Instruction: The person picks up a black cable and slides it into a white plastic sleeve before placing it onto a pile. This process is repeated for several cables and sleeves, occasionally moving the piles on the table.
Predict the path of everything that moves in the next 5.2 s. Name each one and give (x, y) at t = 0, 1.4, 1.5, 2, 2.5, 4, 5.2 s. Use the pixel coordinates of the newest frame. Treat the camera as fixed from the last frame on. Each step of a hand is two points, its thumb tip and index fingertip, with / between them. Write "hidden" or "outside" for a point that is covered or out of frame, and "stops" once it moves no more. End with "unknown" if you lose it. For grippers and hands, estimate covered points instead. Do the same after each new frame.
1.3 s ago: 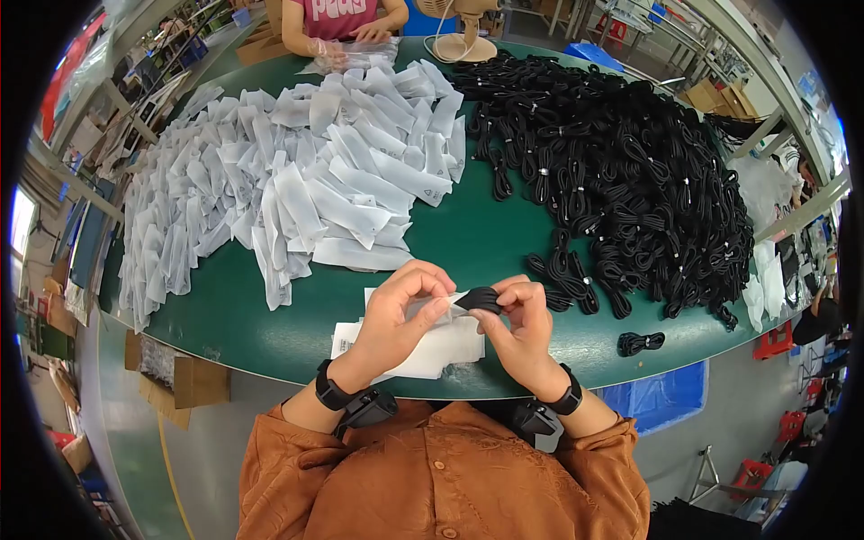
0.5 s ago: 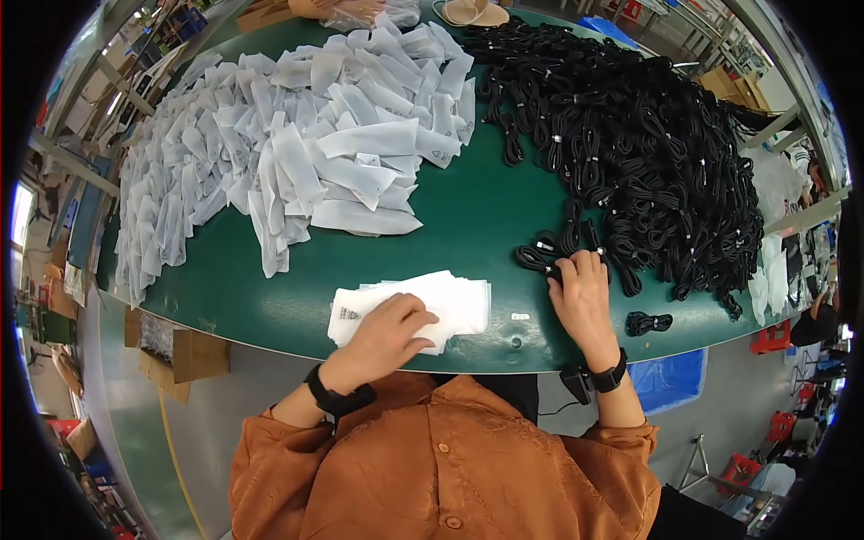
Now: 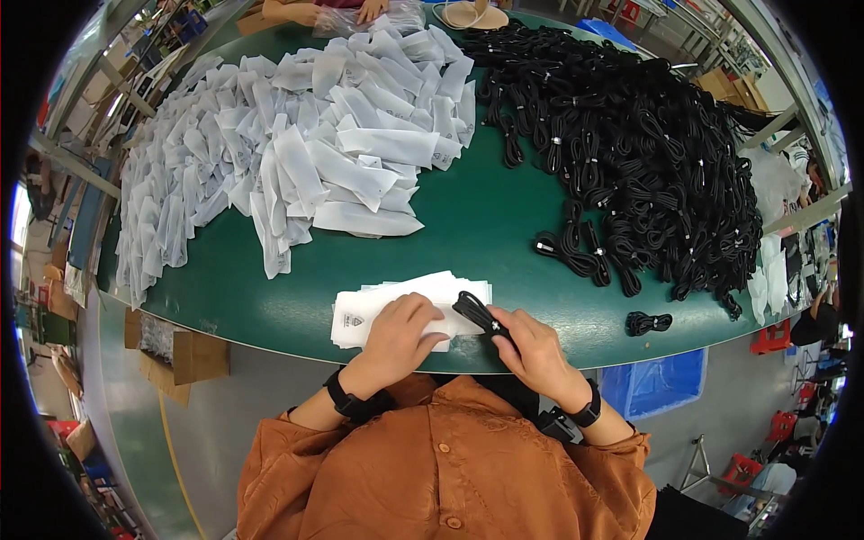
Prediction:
coiled black cable: (482, 316) (456, 245) (458, 246) hidden hidden hidden hidden
white plastic sleeve: (405, 310) (445, 244) (446, 239) (399, 179) (393, 137) (393, 137) hidden
coiled black cable: (563, 252) (563, 252) (563, 252) (558, 249) (554, 247) (473, 317) hidden
white plastic sleeve: hidden hidden hidden (412, 301) (412, 301) (404, 312) (396, 182)
left hand: (437, 322)/(434, 318) (446, 222)/(444, 227) (452, 216)/(456, 219) (349, 125)/(359, 117) (412, 342)/(417, 274) (433, 311)/(430, 306) (346, 148)/(346, 139)
right hand: (498, 339)/(492, 307) (470, 261)/(461, 241) (469, 256)/(463, 239) (541, 226)/(546, 202) (562, 266)/(566, 230) (487, 328)/(480, 307) (520, 246)/(531, 209)

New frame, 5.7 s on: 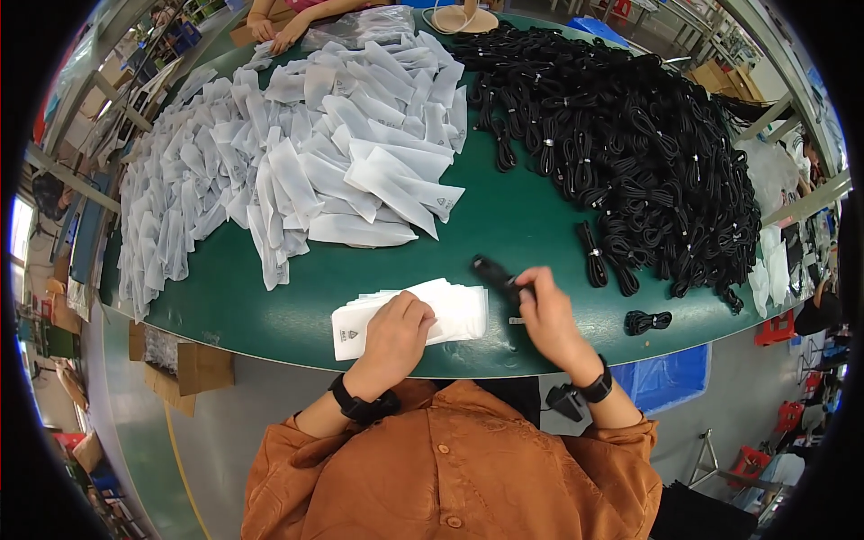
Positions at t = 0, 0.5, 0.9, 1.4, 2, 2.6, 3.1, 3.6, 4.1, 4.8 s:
coiled black cable: (501, 281) (466, 334) (467, 333) hidden hidden hidden hidden hidden hidden hidden
white plastic sleeve: (405, 316) (398, 321) (430, 329) (373, 197) (408, 233) stops
coiled black cable: (591, 254) (591, 254) (591, 254) (591, 254) (480, 322) (475, 342) hidden hidden hidden hidden
white plastic sleeve: hidden hidden hidden (406, 316) (402, 323) (406, 330) (372, 227) (351, 270) stops
coiled black cable: hidden hidden hidden hidden (623, 271) (623, 271) (623, 271) (579, 259) (471, 326) (436, 308)
white plastic sleeve: hidden hidden hidden hidden hidden hidden (408, 317) (402, 318) (401, 323) (431, 309)
coiled black cable: hidden hidden hidden hidden hidden hidden hidden (585, 223) (540, 231) (540, 231)
left hand: (431, 319)/(428, 313) (427, 321)/(424, 317) (439, 322)/(436, 318) (324, 191)/(322, 177) (428, 322)/(425, 317) (445, 333)/(444, 330) (330, 200)/(333, 189) (444, 323)/(442, 318) (438, 323)/(434, 319) (415, 296)/(411, 290)
right hand: (523, 294)/(527, 278) (496, 340)/(482, 329) (480, 334)/(463, 319) (574, 263)/(579, 242) (507, 337)/(504, 318) (482, 347)/(478, 323) (556, 266)/(563, 241) (584, 271)/(596, 247) (498, 334)/(484, 313) (471, 319)/(458, 291)

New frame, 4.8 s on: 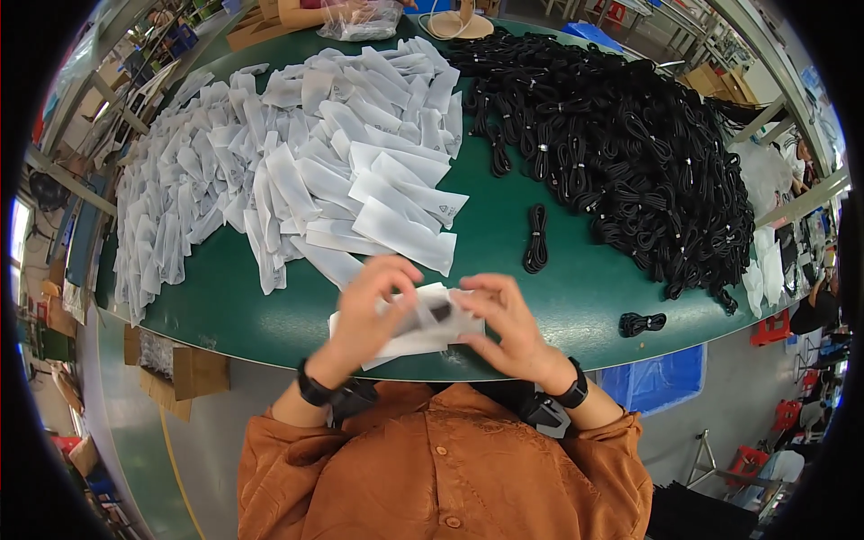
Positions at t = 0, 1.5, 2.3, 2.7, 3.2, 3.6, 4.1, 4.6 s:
white plastic sleeve: (429, 315) (314, 214) stops
coiled black cable: (536, 238) (451, 328) hidden hidden hidden hidden hidden hidden
white plastic sleeve: hidden (430, 329) (352, 194) (370, 236) stops
coiled black cable: (641, 324) (641, 324) (638, 317) (529, 294) (484, 317) (478, 319) (482, 346) (455, 312)
white plastic sleeve: hidden hidden (427, 320) (402, 322) (397, 322) (397, 324) (395, 328) (432, 313)
left hand: (413, 301)/(409, 295) (435, 319)/(430, 317) (410, 298)/(405, 275) (438, 323)/(431, 317) (440, 320)/(434, 316) (437, 320)/(435, 316) (441, 334)/(439, 331) (441, 302)/(434, 300)
right hand: (469, 325)/(456, 296) (476, 341)/(457, 324) (625, 321)/(639, 310) (539, 322)/(541, 301) (508, 343)/(500, 316) (508, 346)/(496, 316) (496, 357)/(480, 330) (477, 321)/(464, 308)

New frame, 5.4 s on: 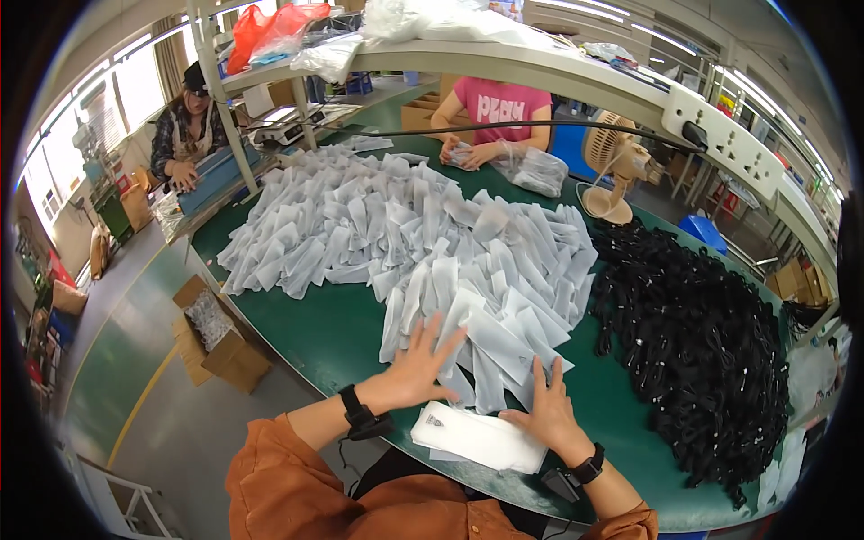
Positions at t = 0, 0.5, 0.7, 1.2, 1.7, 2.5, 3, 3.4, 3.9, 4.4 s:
bunch of black cables: (624, 290) (624, 290) (624, 290) (624, 290) (624, 290) (615, 329) (603, 388) (615, 410) stops
coiled black cable: hidden hidden hidden hidden hidden hidden (551, 444) (556, 440) (557, 444) (493, 471)
white plastic sleeve: (479, 437) (479, 437) (479, 437) (479, 437) (479, 437) (479, 437) (479, 437) (479, 437) (454, 437) (447, 438)
left hand: (453, 388)/(465, 329) (462, 379)/(469, 321) (461, 365)/(473, 316) (451, 298)/(447, 277) (434, 265)/(430, 253) (440, 264)/(433, 251) (464, 332)/(463, 294) (446, 474)/(474, 422) (482, 453)/(483, 443) (472, 447)/(473, 445)
right hand: (506, 411)/(544, 356) (485, 371)/(523, 327) (474, 358)/(515, 313) (428, 329)/(483, 291) (459, 304)/(484, 271) (576, 331)/(592, 310) (572, 377)/(581, 349) (562, 433)/(567, 423) (556, 459)/(565, 444) (510, 481)/(508, 459)

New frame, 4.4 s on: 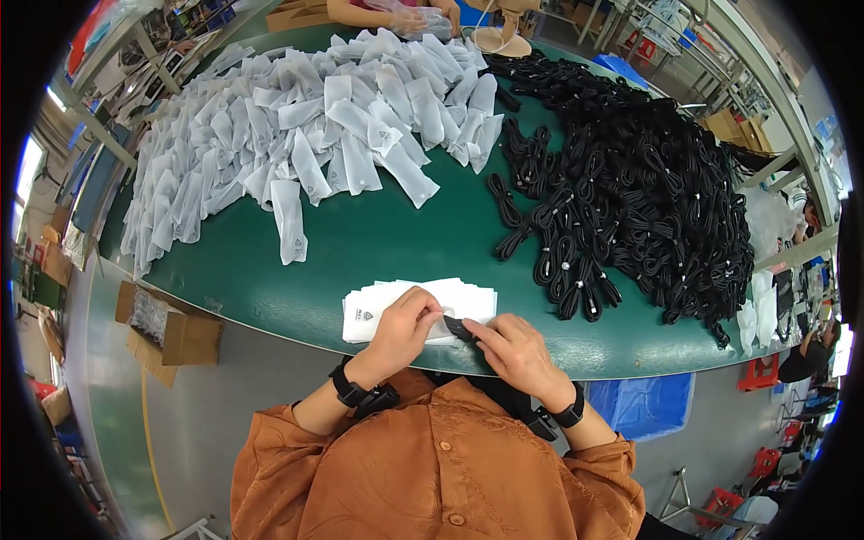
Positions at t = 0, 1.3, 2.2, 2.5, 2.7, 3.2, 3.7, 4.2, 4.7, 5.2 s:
white plastic sleeve: (405, 316) (343, 178) (343, 178) (343, 178) hidden hidden hidden hidden hidden hidden
coiled black cable: (514, 238) (511, 277) (487, 328) (459, 303) hidden hidden hidden hidden hidden hidden
white plastic sleeve: hidden (406, 315) (407, 313) (440, 306) (396, 209) (359, 184) stops
coiled black cable: (504, 200) (504, 200) (504, 200) (504, 200) (504, 200) (493, 240) (484, 328) (473, 320) hidden hidden
white plastic sleeve: hidden hidden hidden hidden (418, 316) (412, 315) (408, 321) (439, 322) (381, 210) (389, 190)
coiled black cable: hidden hidden (540, 271) (540, 271) (540, 271) (540, 271) (540, 271) (540, 271) (545, 268) (494, 311)
left hand: (436, 316)/(435, 313) (447, 321)/(445, 312) (451, 324)/(451, 321) (441, 288)/(438, 284) (377, 186)/(385, 181) (450, 329)/(446, 321) (440, 321)/(436, 315) (447, 313)/(445, 310) (380, 207)/(375, 191) (445, 323)/(441, 319)
right hand: (486, 339)/(475, 316) (516, 291)/(520, 268) (482, 336)/(478, 317) (475, 318)/(469, 296) (497, 256)/(496, 228) (507, 254)/(510, 243) (510, 336)/(509, 326) (475, 333)/(469, 309) (535, 284)/(542, 268) (511, 328)/(512, 308)

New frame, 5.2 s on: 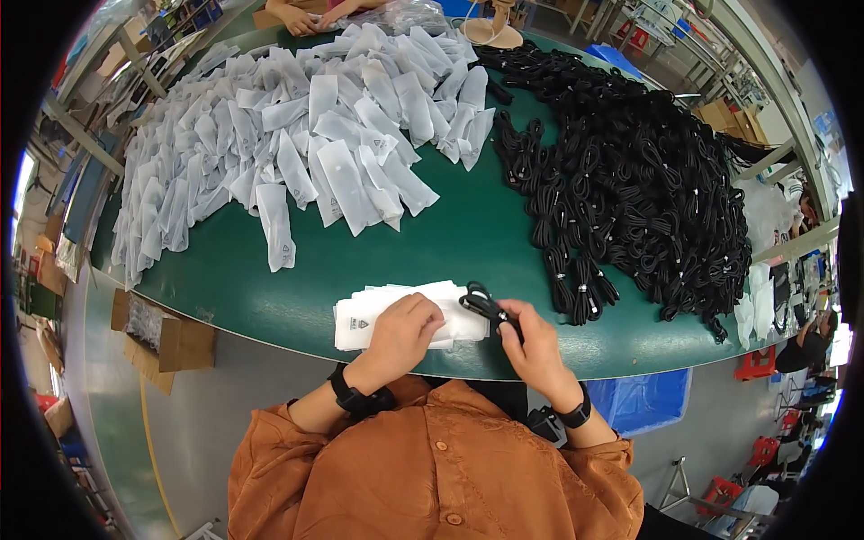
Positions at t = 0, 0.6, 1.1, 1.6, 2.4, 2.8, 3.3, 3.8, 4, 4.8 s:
coiled black cable: (489, 308) (482, 343) (467, 322) (440, 303) hidden hidden hidden hidden hidden hidden
white plastic sleeve: (402, 316) (399, 323) (427, 321) (424, 316) (371, 194) stops
coiled black cable: (562, 290) (562, 290) (562, 290) (562, 290) (502, 307) (474, 328) (465, 325) (454, 290) hidden hidden
white plastic sleeve: hidden hidden hidden hidden (400, 317) (398, 321) (430, 324) (434, 308) (369, 209) (321, 249)
coiled black cable: hidden hidden hidden hidden (555, 293) (555, 293) (555, 293) (555, 293) (540, 298) (482, 314)
left hand: (440, 320)/(435, 316) (447, 336)/(444, 332) (432, 311)/(426, 307) (427, 291)/(424, 286) (441, 317)/(438, 311) (436, 317)/(432, 315) (443, 315)/(440, 311) (431, 282)/(427, 279) (345, 185)/(342, 174) (435, 320)/(428, 314)
right hand: (506, 324)/(507, 305) (483, 344)/(474, 329) (471, 332)/(459, 320) (472, 304)/(472, 286) (508, 319)/(515, 297) (484, 340)/(486, 323) (469, 337)/(469, 316) (464, 311)/(479, 285) (521, 289)/(534, 270) (496, 332)/(494, 303)

